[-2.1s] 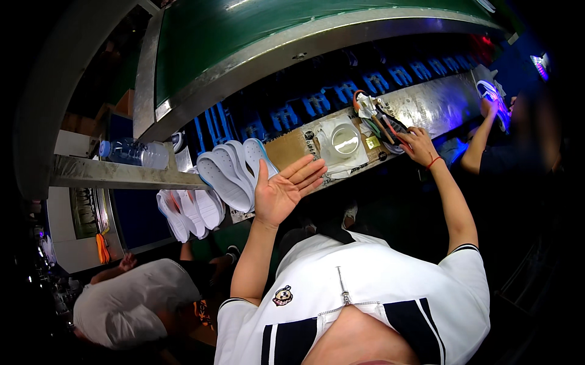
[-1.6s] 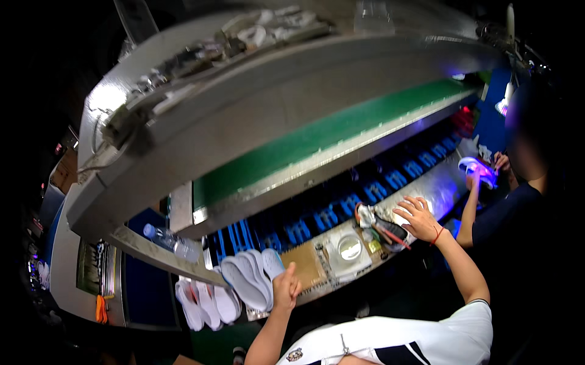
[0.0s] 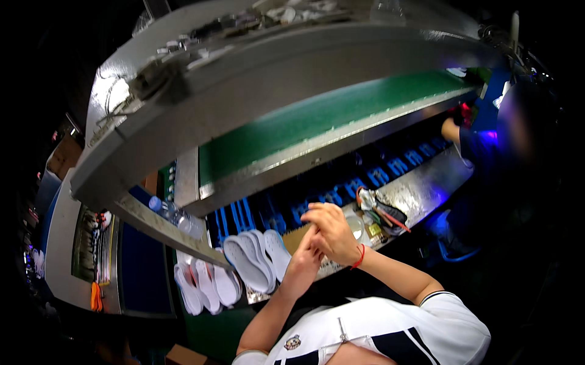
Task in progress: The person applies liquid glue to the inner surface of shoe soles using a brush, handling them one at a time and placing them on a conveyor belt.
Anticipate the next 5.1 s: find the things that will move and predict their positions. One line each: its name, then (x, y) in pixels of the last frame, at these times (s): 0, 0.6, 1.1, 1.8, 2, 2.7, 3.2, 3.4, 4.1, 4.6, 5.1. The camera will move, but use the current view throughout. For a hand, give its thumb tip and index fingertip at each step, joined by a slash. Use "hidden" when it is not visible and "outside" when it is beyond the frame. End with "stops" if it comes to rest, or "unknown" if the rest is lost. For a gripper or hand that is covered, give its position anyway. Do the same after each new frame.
white work glove: (300, 13) (300, 13) outside (363, 176) (341, 225) (319, 247) (333, 239) (328, 241) (319, 238) (320, 238) (305, 237)
left hand: (311, 254)/(318, 223) (257, 258)/(263, 245) (263, 273)/(260, 268) (296, 263)/(280, 242) (319, 269)/(310, 244) (324, 258)/(324, 251) (330, 263)/(328, 254) (338, 261)/(339, 253) (291, 245)/(323, 241) (282, 250)/(316, 247) (268, 240)/(301, 223)
right hand: (310, 236)/(308, 219) outside outside (381, 159)/(373, 156) (352, 210)/(346, 212) (327, 252)/(328, 248) (343, 246)/(340, 242) (340, 249)/(340, 243) (320, 272)/(317, 267) (311, 271)/(310, 268) (314, 261)/(313, 255)

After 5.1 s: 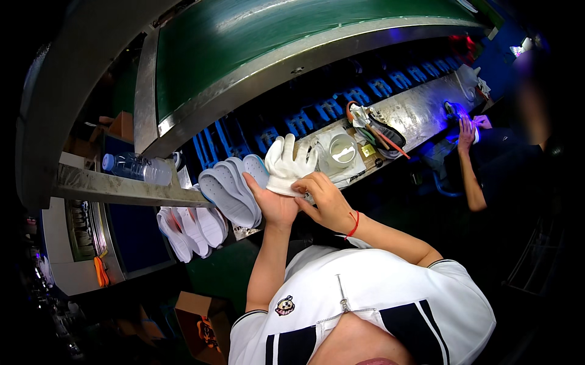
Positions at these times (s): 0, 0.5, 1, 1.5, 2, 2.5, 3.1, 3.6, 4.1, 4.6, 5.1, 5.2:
white work glove: (289, 164) (280, 162) (271, 169) (275, 157) (271, 160) (284, 165) (287, 172) (279, 179) (285, 177) (281, 172) (275, 171) (274, 174)
left hand: (243, 173)/(282, 148) (244, 165)/(274, 140) (228, 168)/(257, 137) (230, 166)/(269, 133) (238, 166)/(276, 144) (261, 164)/(291, 143) (289, 171)/(305, 179) (280, 176)/(297, 170) (274, 178)/(299, 179) (281, 169)/(300, 171) (273, 167)/(292, 169) (268, 169)/(286, 168)
right hand: (301, 196)/(299, 188) (290, 193)/(291, 187) (288, 212)/(286, 201) (304, 172)/(305, 167) (286, 175)/(280, 166) (292, 190)/(292, 171) (299, 176)/(293, 162) (290, 180)/(287, 168) (290, 196)/(283, 185) (294, 173)/(292, 166) (289, 174)/(292, 169) (288, 181)/(286, 175)

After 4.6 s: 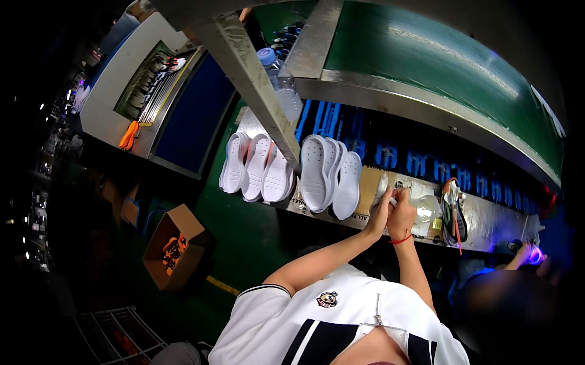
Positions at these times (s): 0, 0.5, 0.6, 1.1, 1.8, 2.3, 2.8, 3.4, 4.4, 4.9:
orange-handled glue brush: (458, 235) (458, 235) (458, 235) (458, 235) (458, 235) (458, 235) (458, 235) (465, 216) (443, 215) (439, 213)
white work glove: (382, 190) (379, 186) (375, 187) (360, 180) hidden hidden hidden hidden hidden hidden
white shoe sole with blue trim: (314, 172) (314, 172) (314, 172) (314, 172) (317, 173) (358, 185) (357, 184) (355, 183) (388, 198) (382, 199)
white shoe sole with blue trim: (327, 172) (327, 172) (327, 172) (327, 172) (331, 171) (372, 182) (379, 179) stops
white shoe sole with blue trim: (337, 170) (337, 170) (337, 170) (337, 170) (338, 171) (377, 182) (376, 180) hidden hidden hidden
white shoe sole with blue trim: hidden hidden hidden hidden (338, 176) (376, 188) (375, 186) hidden hidden hidden
white shoe sole with blue trim: (347, 185) (347, 185) (347, 185) (347, 185) (349, 187) (389, 195) stops
left hand: (385, 189)/(395, 201) (383, 183)/(392, 195) (376, 180)/(386, 190) (350, 177)/(357, 170) (323, 187)/(316, 178) (361, 200)/(354, 190) (354, 159)/(351, 146) (319, 195)/(326, 186) (333, 211)/(377, 207) (356, 204)/(374, 206)
right hand: (390, 199)/(395, 193) (385, 196)/(391, 195) (380, 201)/(384, 196) (351, 222)/(357, 207) (351, 210)/(358, 203) (389, 223)/(393, 215) (457, 246)/(465, 237) (467, 221)/(467, 219) (439, 212)/(439, 213) (438, 211)/(438, 210)

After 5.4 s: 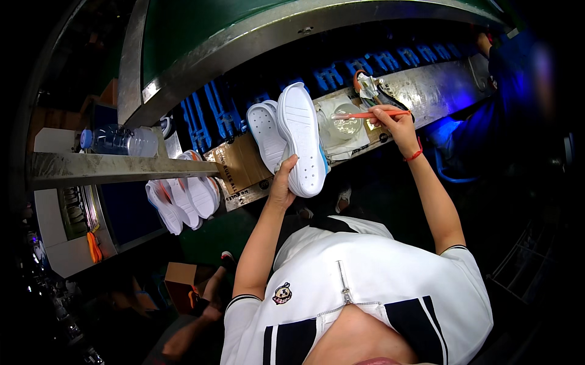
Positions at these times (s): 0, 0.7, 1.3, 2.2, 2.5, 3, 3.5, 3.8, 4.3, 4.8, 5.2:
orange-handled glue brush: (370, 115) (350, 110) (339, 98) (369, 97) (336, 156) (398, 125) (441, 140) (458, 145) (484, 162) (462, 149) (393, 136)
white shoe sole with blue trim: (303, 140) (307, 140) (313, 162) (310, 150) (270, 130) (292, 125) (338, 104) (367, 95) (436, 57) outside outside
left hand: (292, 156)/(304, 148) (298, 158)/(307, 150) (286, 162)/(321, 166) (286, 156)/(320, 151) (258, 149)/(277, 133) (271, 149)/(298, 132) (307, 134)/(353, 115) (334, 119)/(371, 109) (419, 50)/(443, 59) (425, 83)/(427, 79) (243, 124)/(240, 114)
right hand: (375, 111)/(369, 111) (353, 105)/(349, 108) (338, 102)/(336, 102) (373, 94)/(366, 97) (340, 155)/(337, 151) (411, 124)/(397, 123) (448, 143)/(437, 139) (460, 150)/(450, 146) (478, 167)/(470, 163) (458, 152)/(449, 149) (399, 132)/(388, 134)

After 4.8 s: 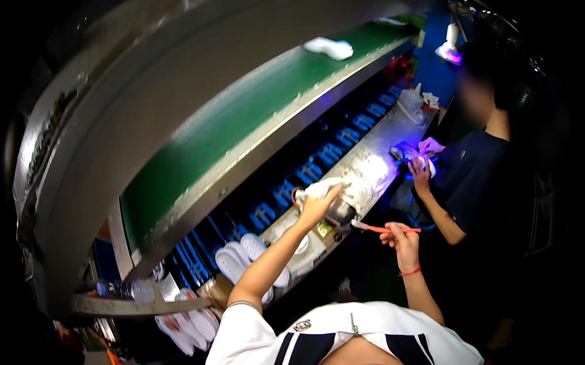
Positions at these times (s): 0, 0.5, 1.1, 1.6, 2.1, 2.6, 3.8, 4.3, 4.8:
orange-handled glue brush: (385, 230) (325, 248) (325, 242) (338, 238) (365, 238) (380, 228) (346, 250) (347, 246) (382, 237)
white shoe sole with blue trim: (234, 267) (234, 267) (235, 271) (265, 250) (305, 224) (313, 63) stops
white shoe sole with blue trim: hidden (235, 270) (235, 270) (235, 270) (235, 270) (235, 270) (223, 264) (262, 242) (292, 66)
left hand: (335, 186)/(338, 179) (213, 268)/(209, 260) (208, 281)/(209, 271) (261, 306)/(256, 282) (297, 276)/(297, 253) (350, 107)/(345, 98) (229, 297)/(229, 284) (292, 293)/(274, 266) (316, 84)/(308, 78)
right hand: (394, 225)/(386, 226) (331, 239)/(325, 243) (329, 236)/(324, 239) (337, 232)/(331, 235) (372, 232)/(365, 235) (388, 222)/(381, 225) (351, 243)/(346, 247) (351, 240)/(345, 244) (389, 232)/(383, 234)

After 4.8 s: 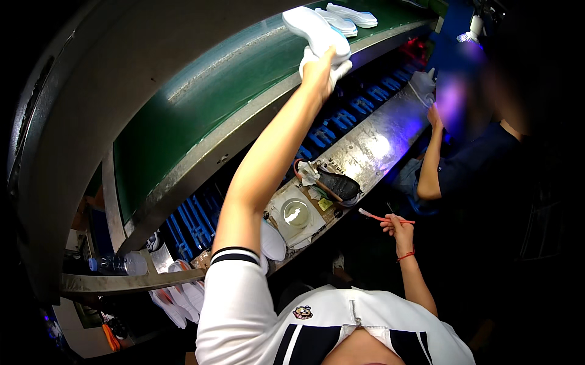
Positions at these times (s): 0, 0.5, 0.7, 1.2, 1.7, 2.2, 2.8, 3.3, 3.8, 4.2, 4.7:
orange-handled glue brush: (386, 219) (363, 226) (350, 227) (350, 231) (318, 203) (312, 205) (318, 192) (273, 222) (245, 204) (269, 191) (274, 196)
white shoe sole with blue trim: (316, 33) hidden hidden hidden hidden (283, 63) stops
white shoe sole with blue trim: (243, 250) (248, 247) (251, 246) (237, 241) (214, 261) (206, 255) (232, 243) (245, 240) (254, 256) (251, 252) (231, 247)
left hand: (338, 55)/(330, 48) (242, 208)/(241, 198) (232, 222)/(228, 211) (206, 232)/(209, 224) (235, 290)/(230, 269) (208, 292)/(220, 262) (223, 254)/(241, 241) (238, 251)/(255, 238) (239, 252)/(270, 255) (235, 253)/(264, 250) (239, 258)/(242, 241)
right hand: (393, 215)/(387, 217) (368, 219)/(363, 222) (355, 220)/(350, 224) (354, 225)/(349, 226) (317, 200)/(316, 203) (311, 200)/(312, 204) (320, 187)/(315, 191) (272, 216)/(272, 219) (245, 210)/(245, 209) (267, 184)/(268, 191) (276, 187)/(273, 192)

